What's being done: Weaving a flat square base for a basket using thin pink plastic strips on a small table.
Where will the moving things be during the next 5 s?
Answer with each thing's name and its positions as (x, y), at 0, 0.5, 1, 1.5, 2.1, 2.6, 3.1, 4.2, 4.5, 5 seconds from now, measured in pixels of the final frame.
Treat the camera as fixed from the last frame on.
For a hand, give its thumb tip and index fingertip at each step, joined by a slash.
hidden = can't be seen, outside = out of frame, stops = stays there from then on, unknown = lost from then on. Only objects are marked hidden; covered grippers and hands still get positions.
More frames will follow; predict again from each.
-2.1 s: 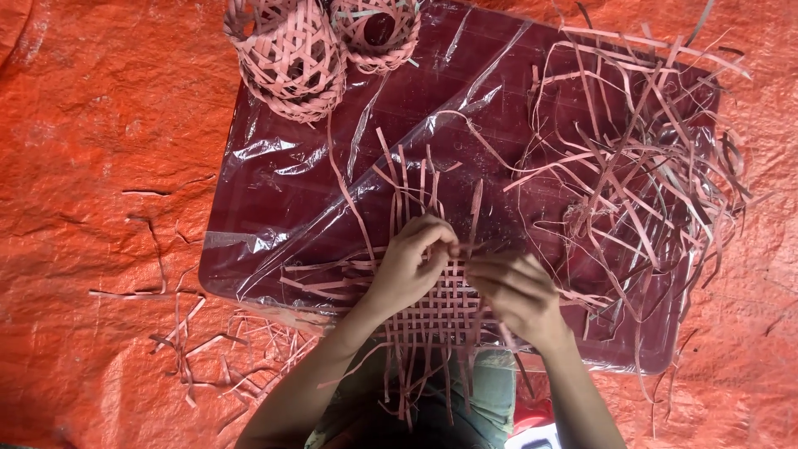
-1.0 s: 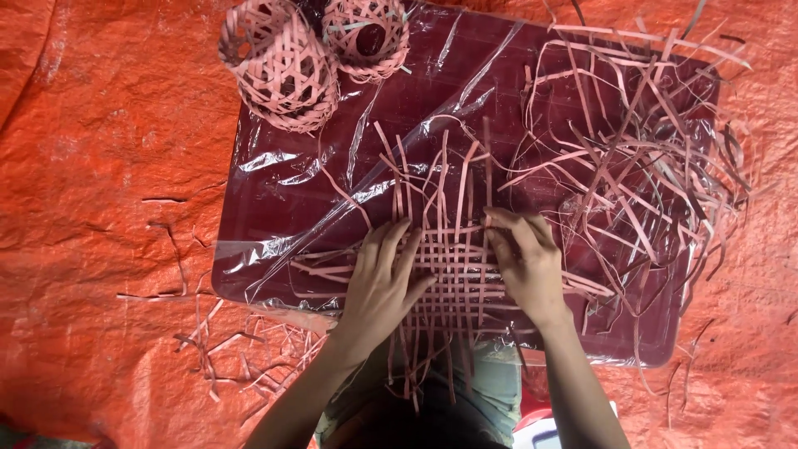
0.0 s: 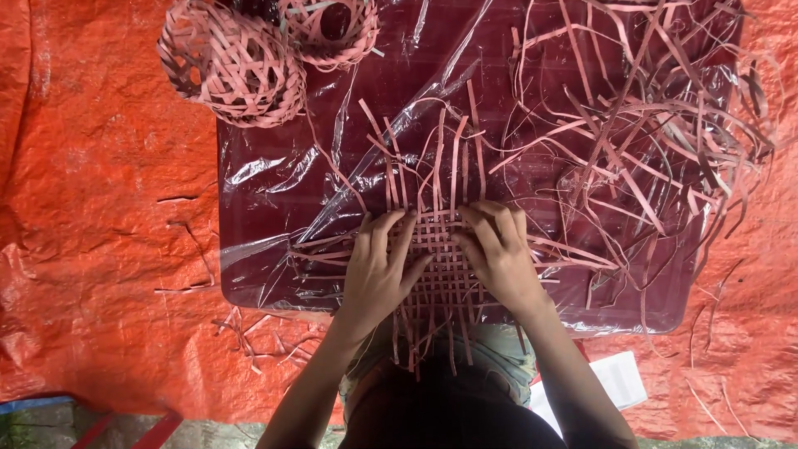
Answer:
left hand: (429, 256)/(416, 214) (428, 256)/(419, 216) (429, 256)/(416, 219) (428, 257)/(414, 227) (425, 256)/(413, 228) (438, 219)/(433, 208) (436, 213)/(426, 214) (431, 213)/(421, 184) (446, 241)/(472, 226) (436, 251)/(487, 255)
right hand: (456, 234)/(459, 208) (456, 227)/(461, 214) (461, 228)/(456, 218) (462, 230)/(452, 226) (468, 230)/(449, 227) (471, 228)/(460, 222) (458, 235)/(447, 231) (481, 241)/(475, 222) (507, 250)/(503, 239) (537, 305)/(515, 298)

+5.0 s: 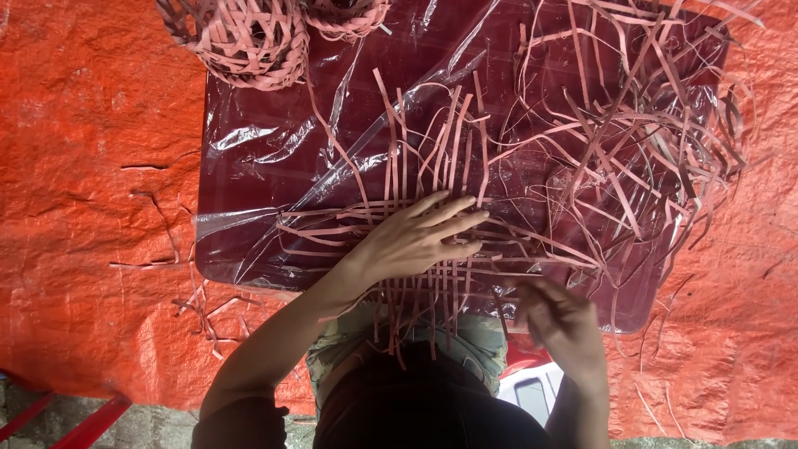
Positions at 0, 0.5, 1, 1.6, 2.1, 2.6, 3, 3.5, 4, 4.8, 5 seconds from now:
left hand: (429, 236)/(480, 243) (446, 243)/(469, 250) (439, 236)/(467, 248) (447, 234)/(449, 214) (446, 232)/(453, 216) (366, 211)/(375, 187) (395, 204)/(403, 193) (406, 197)/(413, 188) (425, 187)/(414, 182) (403, 211)/(403, 178) (398, 232)/(391, 188)
right hand: (529, 293)/(507, 285) (484, 287)/(471, 275) (479, 287)/(469, 285) (456, 297)/(456, 263) (448, 298)/(453, 264) (448, 306)/(454, 254) (425, 268)/(424, 231) (427, 265)/(420, 227) (425, 266)/(420, 224) (436, 269)/(440, 207) (440, 246)/(461, 191)

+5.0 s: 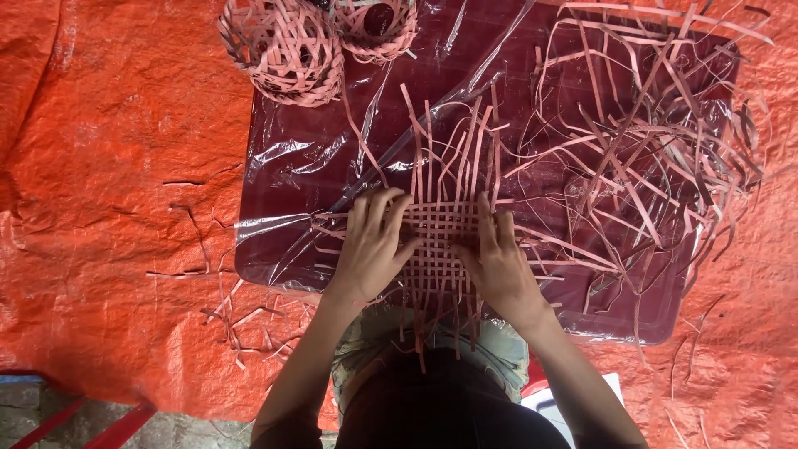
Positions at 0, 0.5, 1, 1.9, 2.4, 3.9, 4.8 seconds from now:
left hand: (416, 239)/(410, 198) (412, 239)/(421, 208) (422, 248)/(446, 210) (401, 242)/(423, 213) (415, 258)/(429, 242) (428, 261)/(435, 243) (400, 239)/(392, 228)
right hand: (456, 252)/(476, 200) (455, 245)/(474, 206) (455, 245)/(472, 207) (457, 258)/(461, 214) (458, 269)/(446, 258) (462, 272)/(448, 255) (440, 273)/(421, 257)

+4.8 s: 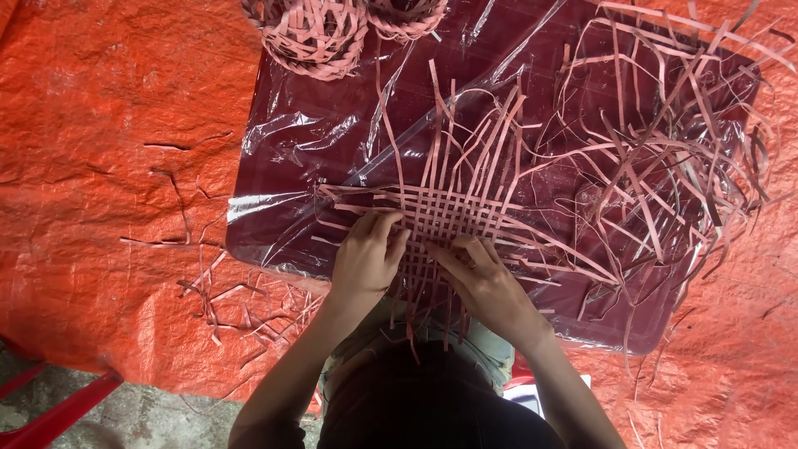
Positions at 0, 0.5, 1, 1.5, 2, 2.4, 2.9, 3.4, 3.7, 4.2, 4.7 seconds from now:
left hand: (406, 230)/(399, 218) (406, 236)/(398, 206) (413, 239)/(403, 205) (389, 221)/(394, 184) (408, 209)/(405, 182) (406, 211)/(407, 183) (460, 243)/(461, 191) (445, 234)/(448, 185) stops
right hand: (447, 269)/(430, 251) (443, 272)/(426, 252) (441, 272)/(428, 253) (445, 271)/(427, 252) (444, 271)/(423, 251) (444, 271)/(426, 253) (522, 322)/(510, 297) (486, 214)/(486, 188) (476, 214)/(480, 187) (479, 215)/(480, 198) (485, 214)/(482, 198)

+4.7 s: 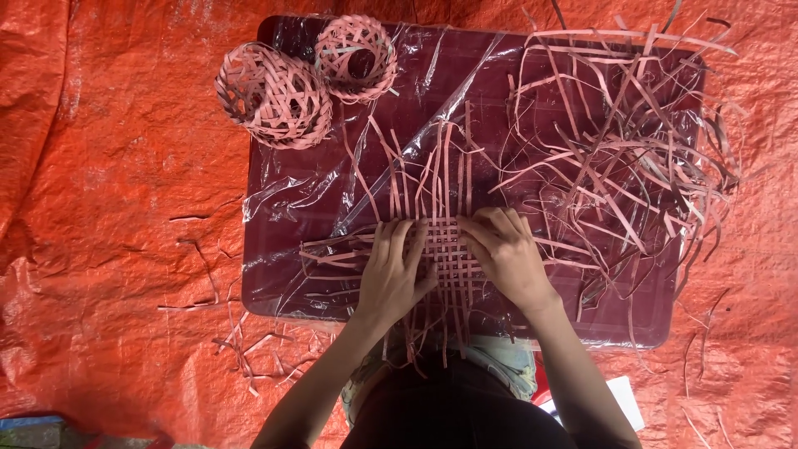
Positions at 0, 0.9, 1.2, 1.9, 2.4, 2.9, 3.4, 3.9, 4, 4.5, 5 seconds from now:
left hand: (433, 264)/(426, 220) (433, 263)/(428, 221) (441, 255)/(445, 217) (438, 233)/(465, 211) (436, 233)/(463, 212) (434, 232)/(463, 211) (435, 232)/(462, 210) (437, 230)/(468, 213) (436, 229)/(472, 215) (436, 232)/(471, 212) (436, 233)/(465, 215)
right hand: (465, 237)/(458, 224) (469, 238)/(458, 224) (466, 248)/(471, 228) (474, 259)/(462, 249) (474, 268)/(463, 263) (485, 273)/(455, 266) (486, 274)/(455, 270) (486, 267)/(455, 260) (491, 264)/(455, 253) (501, 276)/(465, 273) (500, 273)/(460, 272)

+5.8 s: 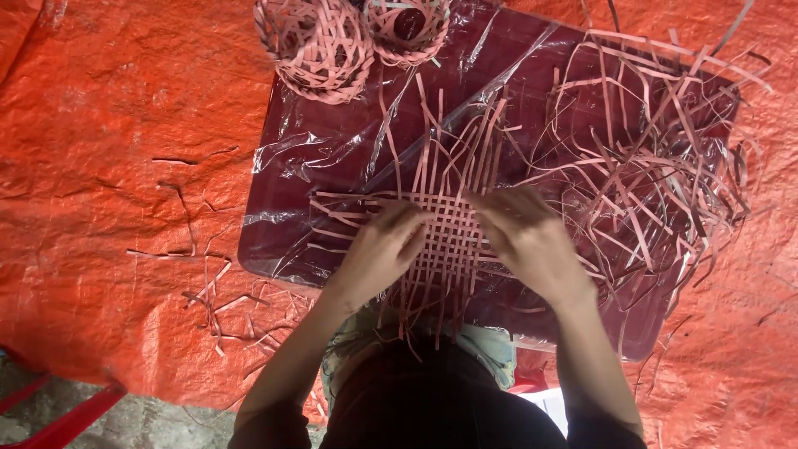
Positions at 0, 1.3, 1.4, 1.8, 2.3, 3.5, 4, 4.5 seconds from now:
left hand: (418, 230)/(433, 217) (405, 247)/(397, 218) (406, 248)/(398, 217) (413, 252)/(405, 220) (450, 241)/(457, 218) (445, 243)/(457, 214) stops
right hand: (484, 216)/(464, 203) (434, 193)/(393, 185) (433, 192)/(393, 188) (430, 206)/(407, 190) (614, 193)/(620, 183) (694, 290)/(689, 283) (657, 266)/(660, 256) (656, 55)/(649, 35)

